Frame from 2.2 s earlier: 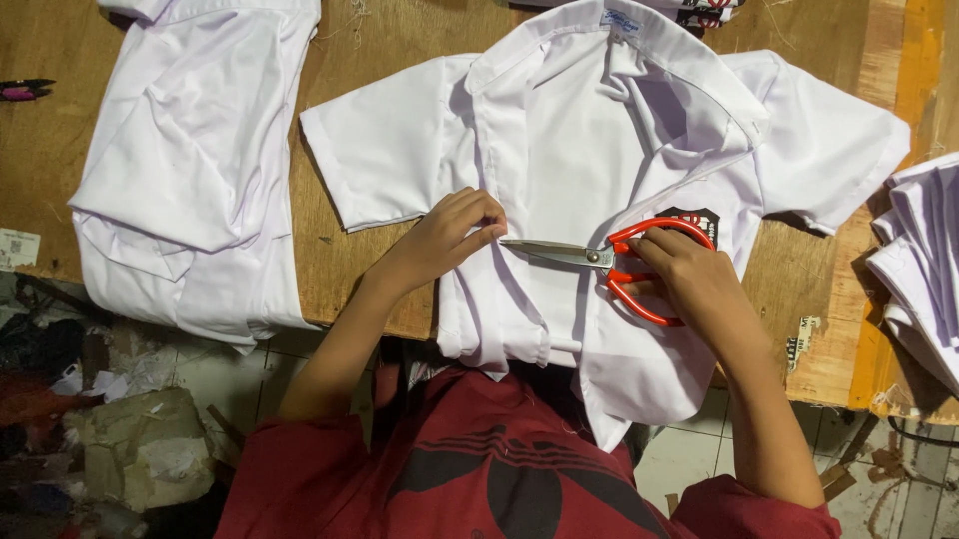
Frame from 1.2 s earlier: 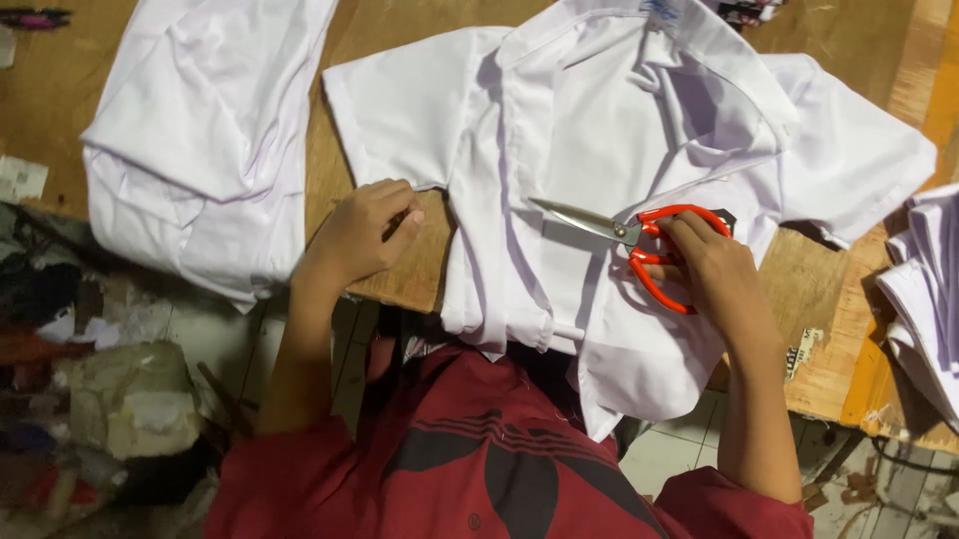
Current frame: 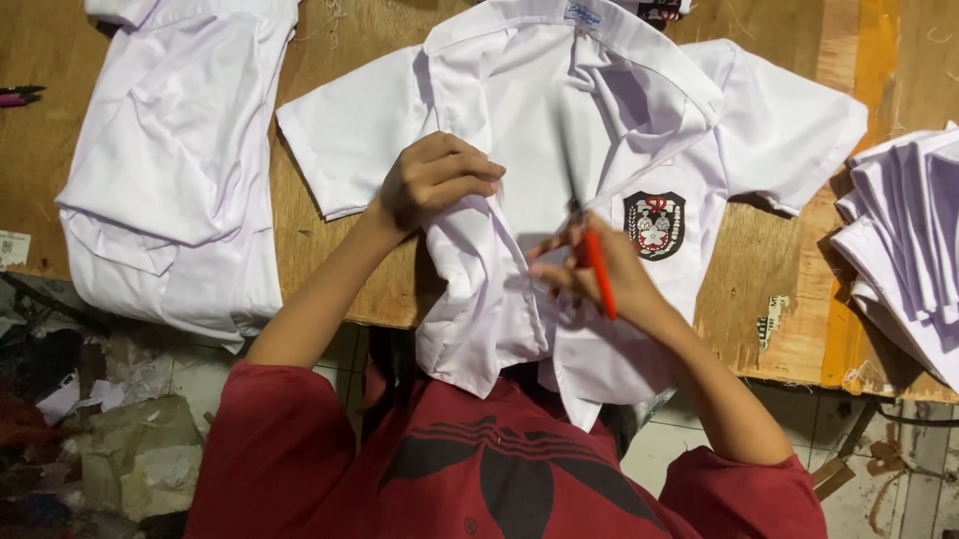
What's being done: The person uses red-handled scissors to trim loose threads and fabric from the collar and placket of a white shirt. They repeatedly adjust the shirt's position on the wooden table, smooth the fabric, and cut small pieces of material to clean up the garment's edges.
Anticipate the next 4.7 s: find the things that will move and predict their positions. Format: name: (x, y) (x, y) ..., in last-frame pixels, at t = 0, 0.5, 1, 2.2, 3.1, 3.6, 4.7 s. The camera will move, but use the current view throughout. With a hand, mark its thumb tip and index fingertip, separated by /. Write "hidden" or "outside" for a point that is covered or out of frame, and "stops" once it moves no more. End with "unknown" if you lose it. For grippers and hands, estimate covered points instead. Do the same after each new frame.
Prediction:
red-handled scissors: (580, 219) (576, 245) (559, 218) (606, 160) (668, 245) (683, 239) (650, 221)
left hand: (499, 189)/(490, 191) (434, 186)/(454, 142) (397, 212)/(410, 220) (551, 215)/(544, 205) (535, 208)/(533, 212) stops
right hand: (532, 272)/(570, 249) (548, 304)/(572, 280) (517, 266)/(551, 248) (564, 210)/(593, 194) (673, 279)/(697, 237) (709, 251)/(728, 237) (673, 246)/(677, 206)

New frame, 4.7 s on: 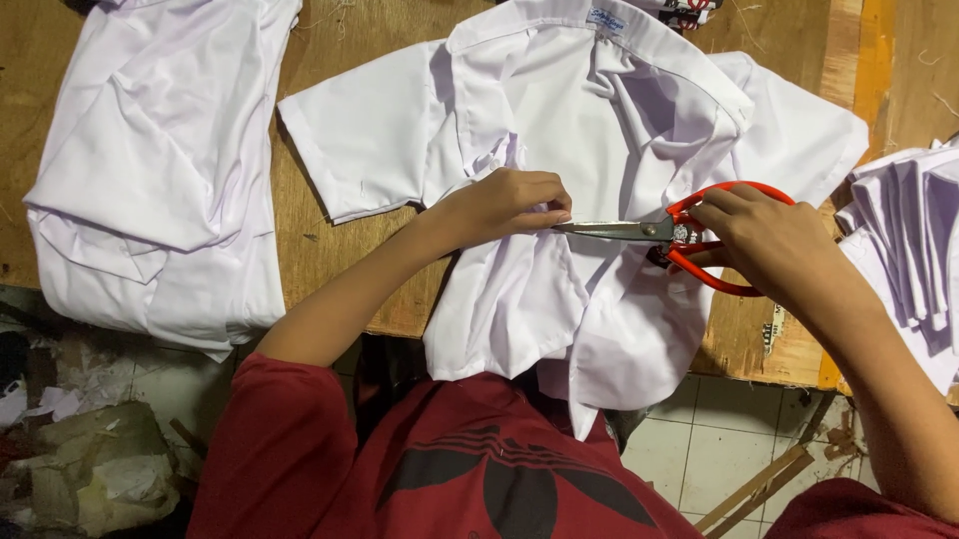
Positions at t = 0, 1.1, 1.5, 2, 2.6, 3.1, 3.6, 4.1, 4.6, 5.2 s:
red-handled scissors: (670, 232) (695, 258) (756, 295) (789, 310) (786, 282) stops
white short-sleeved shirt with badge: (569, 198) (565, 210) (565, 210) (569, 211) (568, 211) (563, 222) (569, 220) (567, 222) (575, 216) (575, 216)
left hand: (563, 219)/(558, 220) (357, 242)/(355, 250) (449, 175)/(441, 177) (480, 111)/(472, 106) (503, 43)/(479, 37) (574, 98)/(599, 95) (607, 89)/(610, 73) (623, 94)/(625, 76) (640, 99)/(635, 93) (649, 120)/(644, 99)
right hand: (689, 256)/(692, 217) (692, 284)/(712, 263) (733, 323)/(770, 308) (775, 341)/(802, 339) (742, 224)/(742, 217) (593, 134)/(605, 117) (654, 99)/(647, 114) (671, 89)/(659, 156) (651, 112)/(648, 105) (663, 109)/(666, 111)

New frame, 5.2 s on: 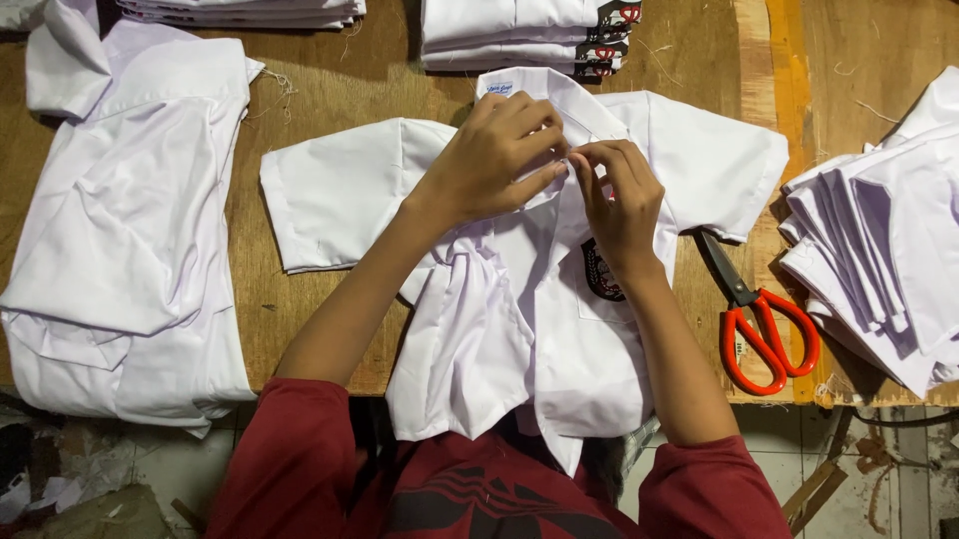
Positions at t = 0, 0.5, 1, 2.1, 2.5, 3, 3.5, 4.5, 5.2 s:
red-handled scissors: (743, 298) (743, 298) (743, 302) (597, 153) (603, 171) (601, 170) (609, 173) (621, 184) (610, 179)
white short-sleeved shirt with badge: (524, 259) (531, 264) (532, 272) (527, 277) (520, 274) (519, 271) (521, 270) (516, 279) (515, 277)
left hand: (565, 167)/(556, 149) (568, 175)/(564, 157) (649, 337)/(650, 322) (448, 131)/(448, 125) (467, 162)/(469, 133) (485, 159)/(484, 158) (474, 155)/(482, 160) (486, 163)/(497, 164) (492, 169)/(502, 173)
right hand: (574, 156)/(579, 157) (599, 197)/(604, 196) (753, 352)/(785, 329) (587, 175)/(614, 150) (600, 201)/(624, 163) (594, 195)/(624, 162) (602, 198)/(629, 163) (641, 220)/(655, 183) (636, 205)/(633, 164)

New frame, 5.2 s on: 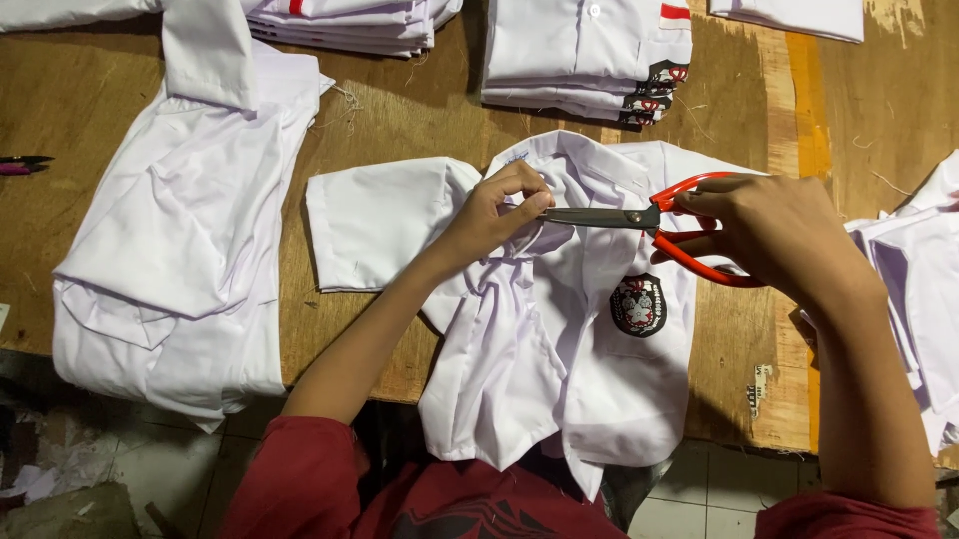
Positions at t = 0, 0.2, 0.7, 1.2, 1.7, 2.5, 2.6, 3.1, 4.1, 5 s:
red-handled scissors: (650, 219) (648, 218) (637, 208) (685, 263) (737, 358) (748, 315) stops
left hand: (547, 197)/(553, 202) (547, 198)/(550, 205) (521, 186)/(524, 209) (539, 245)/(562, 217) (529, 220)/(532, 206) (537, 195)/(512, 203) (543, 194)/(512, 210) (516, 173)/(494, 182) (481, 166)/(503, 124) (459, 283)/(500, 270)
right hand: (675, 244)/(672, 207) (675, 241)/(675, 214) (638, 246)/(651, 211) (671, 296)/(695, 269) (734, 388)/(753, 363) (720, 287)/(753, 265) (596, 241)/(596, 236) (575, 137)/(563, 151) (565, 200)/(566, 200) (518, 285)/(541, 299)

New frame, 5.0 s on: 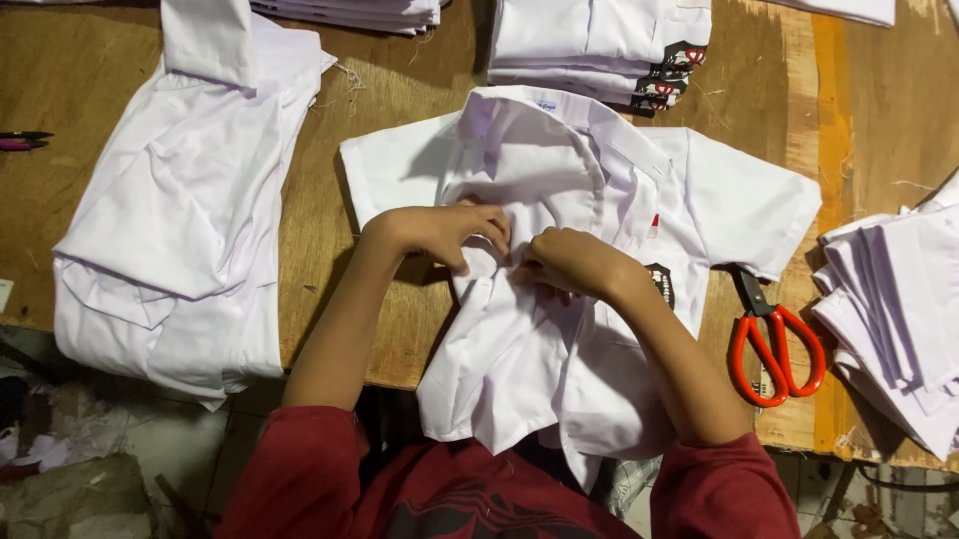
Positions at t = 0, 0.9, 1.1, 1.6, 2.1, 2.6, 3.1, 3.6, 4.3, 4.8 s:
white short-sleeved shirt with badge: (554, 277) (561, 273) (561, 272) (563, 274) (573, 281) (576, 288) (574, 292) (569, 294) (566, 283) (561, 295)
left hand: (461, 272)/(503, 260) (490, 206)/(512, 197) (493, 213)/(513, 197) (518, 269)/(508, 256) (443, 283)/(461, 260) (514, 133)/(544, 113) (576, 172)/(537, 173) (550, 183)/(526, 185) (552, 151)/(537, 162) (555, 191)/(545, 178)
right hand: (522, 275)/(545, 290) (548, 252)/(572, 275) (544, 248)/(547, 271) (545, 240)/(532, 259) (516, 316)/(523, 321) (528, 317)/(521, 315) (542, 250)/(550, 278) (618, 169)/(636, 161) (579, 182)/(605, 174) (568, 202)/(563, 213)

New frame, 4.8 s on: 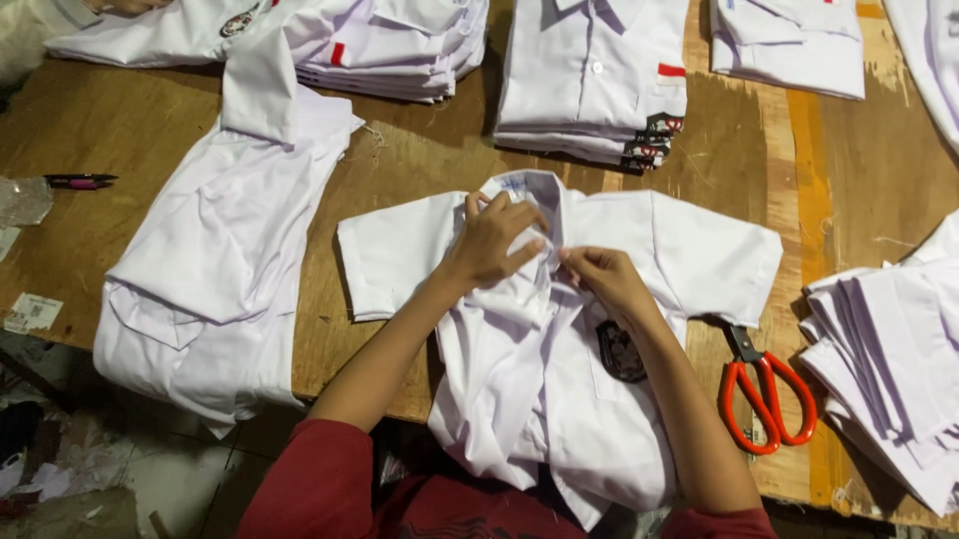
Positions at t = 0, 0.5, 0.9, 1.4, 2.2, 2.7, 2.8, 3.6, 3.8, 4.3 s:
left hand: (548, 241)/(541, 229) (550, 248)/(533, 241) (547, 248)/(536, 245) (547, 244)/(539, 242) (550, 244)/(539, 241) (550, 228)/(538, 236) (552, 227)/(539, 233) (555, 254)/(541, 258) (549, 252)/(542, 260) (551, 255)/(545, 266)
right hand: (562, 252)/(558, 262) (558, 267)/(573, 251) (548, 284)/(557, 285) (555, 276)/(563, 271) (565, 264)/(569, 278) (554, 272)/(574, 280) (554, 269)/(577, 276) (581, 250)/(572, 266) (569, 261)/(570, 282) (552, 274)/(558, 297)

